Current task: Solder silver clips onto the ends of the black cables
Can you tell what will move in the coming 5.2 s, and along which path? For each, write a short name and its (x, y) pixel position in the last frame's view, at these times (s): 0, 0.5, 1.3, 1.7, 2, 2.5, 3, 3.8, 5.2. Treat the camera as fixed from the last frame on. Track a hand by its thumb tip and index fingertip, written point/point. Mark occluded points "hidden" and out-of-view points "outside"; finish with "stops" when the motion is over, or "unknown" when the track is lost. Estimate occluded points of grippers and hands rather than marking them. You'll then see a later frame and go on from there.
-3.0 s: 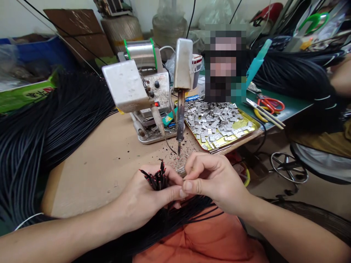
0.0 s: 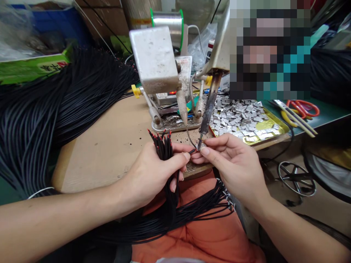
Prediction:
bundle of black cables: (164, 150) (164, 150) (166, 152) (166, 151) (166, 151) (168, 156) (184, 180) (174, 168) (175, 170)
small silver clip: (201, 146) (202, 146) (201, 151) (201, 150) (201, 150) (204, 155) hidden hidden hidden
left hand: (192, 155)/(193, 152) (193, 155)/(194, 151) (198, 157)/(195, 154) (198, 157)/(195, 153) (200, 157)/(196, 154) (207, 163)/(199, 159) (217, 198)/(212, 192) (212, 179)/(205, 181) (209, 180)/(197, 184)
right hand: (201, 148)/(207, 145) (202, 149)/(208, 145) (199, 155)/(209, 151) (199, 155)/(208, 151) (200, 153)/(209, 151) (202, 158)/(208, 150) (198, 183)/(195, 181) (205, 170)/(202, 175) (222, 158)/(215, 165)

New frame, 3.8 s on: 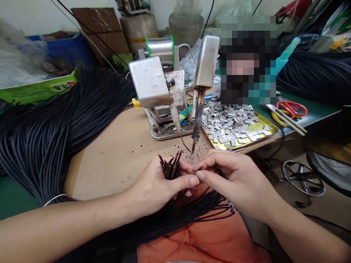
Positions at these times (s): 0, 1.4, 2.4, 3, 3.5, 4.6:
bundle of black cables: (171, 171) (171, 172) (170, 174) (170, 168) (166, 160) (163, 155)
small silver clip: hidden hidden hidden (232, 142) (217, 146) (194, 151)
left hand: (204, 179)/(199, 181) (202, 180)/(191, 184) (203, 186)/(194, 187) (201, 178)/(195, 170) (195, 167)/(192, 159) (190, 158)/(189, 157)
right hand: (199, 171)/(196, 176) (214, 159)/(208, 166) (196, 181)/(201, 182) (233, 142)/(234, 145) (217, 144)/(223, 143) (194, 152)/(198, 148)

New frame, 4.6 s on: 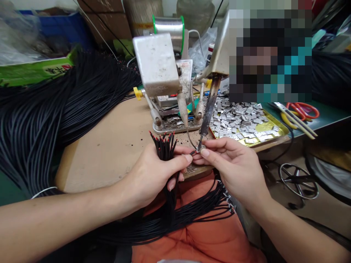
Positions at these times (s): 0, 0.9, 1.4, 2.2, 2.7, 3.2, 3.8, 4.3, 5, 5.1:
bundle of black cables: (166, 151) (165, 150) (166, 152) (166, 152) (166, 153) (166, 153) (167, 153) (170, 159) (176, 172) (177, 173)
small silver clip: (201, 148) (202, 148) (202, 150) (201, 152) (201, 153) (202, 152) (200, 153) (203, 161) hidden hidden
left hand: (196, 156)/(194, 154) (197, 156)/(193, 153) (197, 159)/(195, 156) (200, 160)/(196, 155) (198, 161)/(195, 155) (198, 158)/(197, 156) (199, 159)/(196, 156) (207, 163)/(200, 166) (205, 167)/(204, 198) (206, 171)/(206, 198)
right hand: (202, 150)/(205, 145) (202, 149)/(205, 144) (202, 152)/(209, 146) (201, 153)/(208, 150) (200, 155)/(206, 152) (204, 152)/(208, 149) (201, 155)/(207, 152) (208, 160)/(215, 154) (196, 201)/(189, 201) (194, 204)/(194, 205)

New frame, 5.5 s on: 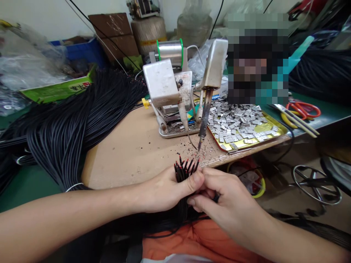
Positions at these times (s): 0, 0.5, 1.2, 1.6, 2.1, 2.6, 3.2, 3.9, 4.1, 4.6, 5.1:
bundle of black cables: (184, 173) (182, 172) (175, 179) (176, 181) (173, 176) (175, 174) (173, 172) (171, 164) (171, 164) (172, 163) (169, 154)
small silver clip: hidden hidden hidden hidden hidden hidden hidden hidden hidden (233, 138) (216, 145)
left hand: (208, 175)/(207, 194) (207, 172)/(202, 193) (207, 182)/(204, 192) (212, 184)/(206, 196) (204, 169)/(198, 182) (211, 178)/(199, 182) (206, 177)/(197, 181) (201, 170)/(196, 166) (201, 168)/(196, 164) (203, 169)/(196, 164) (197, 161)/(196, 155)
right hand: (195, 195)/(200, 203) (194, 198)/(198, 204) (204, 185)/(207, 189) (204, 181)/(207, 186) (204, 177)/(211, 182) (205, 173)/(205, 175) (210, 172)/(208, 174) (244, 148)/(232, 145) (239, 149)/(230, 151) (238, 141)/(236, 142) (219, 144)/(214, 142)

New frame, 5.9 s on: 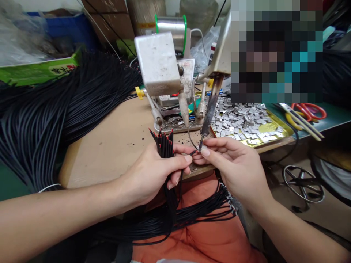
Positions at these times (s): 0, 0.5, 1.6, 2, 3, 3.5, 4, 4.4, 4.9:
bundle of black cables: (165, 148) (165, 149) (166, 149) (165, 149) (167, 151) (167, 151) (168, 154) (173, 163) (183, 184)
small silver clip: (201, 148) (202, 148) (202, 148) (202, 148) (202, 152) (202, 153) (203, 155) (220, 181) hidden
left hand: (195, 156)/(195, 154) (195, 157)/(195, 153) (194, 159)/(195, 153) (197, 160)/(196, 155) (200, 161)/(197, 157) (201, 162)/(198, 156) (203, 165)/(198, 158) (210, 177)/(201, 174) (216, 201)/(207, 185)
right hand: (202, 150)/(205, 144) (204, 149)/(205, 144) (202, 150)/(205, 144) (201, 152)/(207, 145) (202, 154)/(210, 151) (202, 155)/(209, 151) (202, 156)/(211, 154) (224, 179)/(230, 164) (196, 186)/(200, 196)

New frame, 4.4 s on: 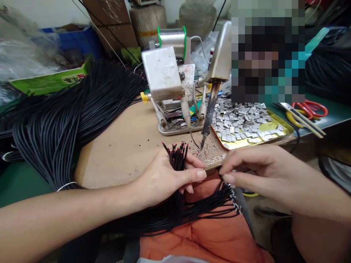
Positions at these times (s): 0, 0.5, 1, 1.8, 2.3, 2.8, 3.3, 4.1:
bundle of black cables: (178, 161) (187, 180) (179, 175) (178, 175) (176, 171) (173, 164) (172, 159) (175, 161)
small silver clip: hidden hidden hidden hidden hidden (229, 146) (219, 153) (207, 169)
left hand: (211, 173)/(204, 171) (217, 194)/(209, 180) (212, 173)/(207, 186) (211, 177)/(208, 187) (211, 174)/(206, 179) (205, 170)/(202, 165) (207, 167)/(200, 164) (209, 173)/(202, 173)
right hand: (224, 174)/(230, 161) (199, 181)/(203, 190) (215, 166)/(212, 173) (217, 170)/(213, 180) (245, 140)/(246, 149) (233, 150)/(230, 147) (223, 154)/(215, 150) (205, 173)/(210, 174)

